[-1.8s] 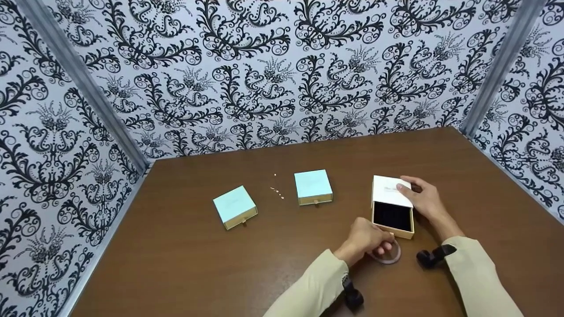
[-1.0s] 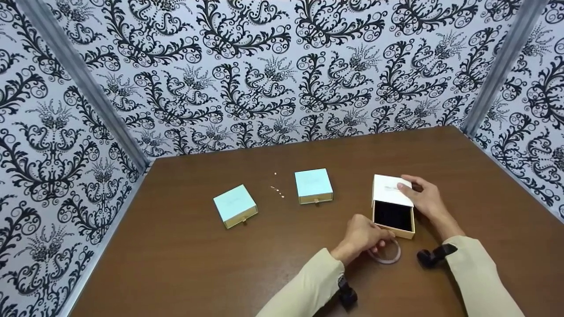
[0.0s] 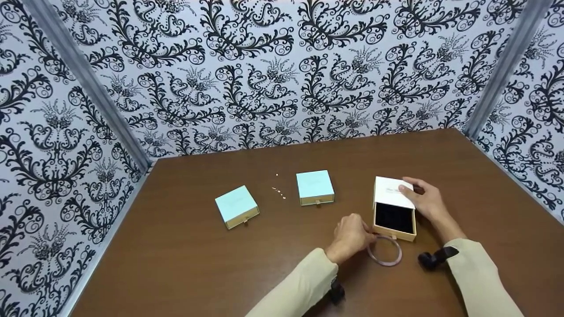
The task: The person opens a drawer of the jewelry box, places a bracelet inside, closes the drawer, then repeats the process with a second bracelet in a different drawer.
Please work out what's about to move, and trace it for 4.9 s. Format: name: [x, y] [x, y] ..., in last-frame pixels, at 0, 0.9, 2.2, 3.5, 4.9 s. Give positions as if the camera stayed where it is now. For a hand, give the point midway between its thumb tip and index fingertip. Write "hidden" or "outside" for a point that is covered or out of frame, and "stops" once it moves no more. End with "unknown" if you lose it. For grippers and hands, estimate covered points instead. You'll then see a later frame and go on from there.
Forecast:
pale pink bangle bracelet: [385, 251] [384, 251] [389, 244] [392, 219] [396, 217]
left hand: [374, 242] [371, 243] [376, 238] [380, 219] [384, 209]

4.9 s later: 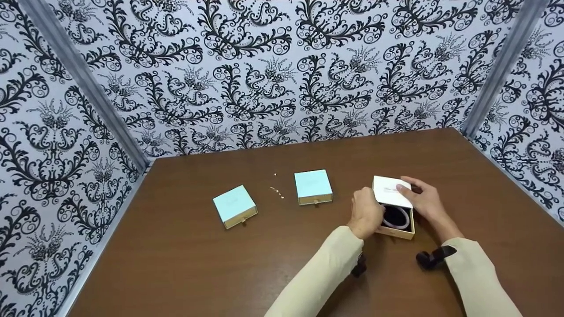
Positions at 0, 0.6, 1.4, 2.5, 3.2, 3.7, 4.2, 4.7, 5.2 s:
left hand: [382, 208] [381, 214] [403, 232] [399, 238] [397, 239] [395, 235] [395, 231] [395, 226] [394, 222]

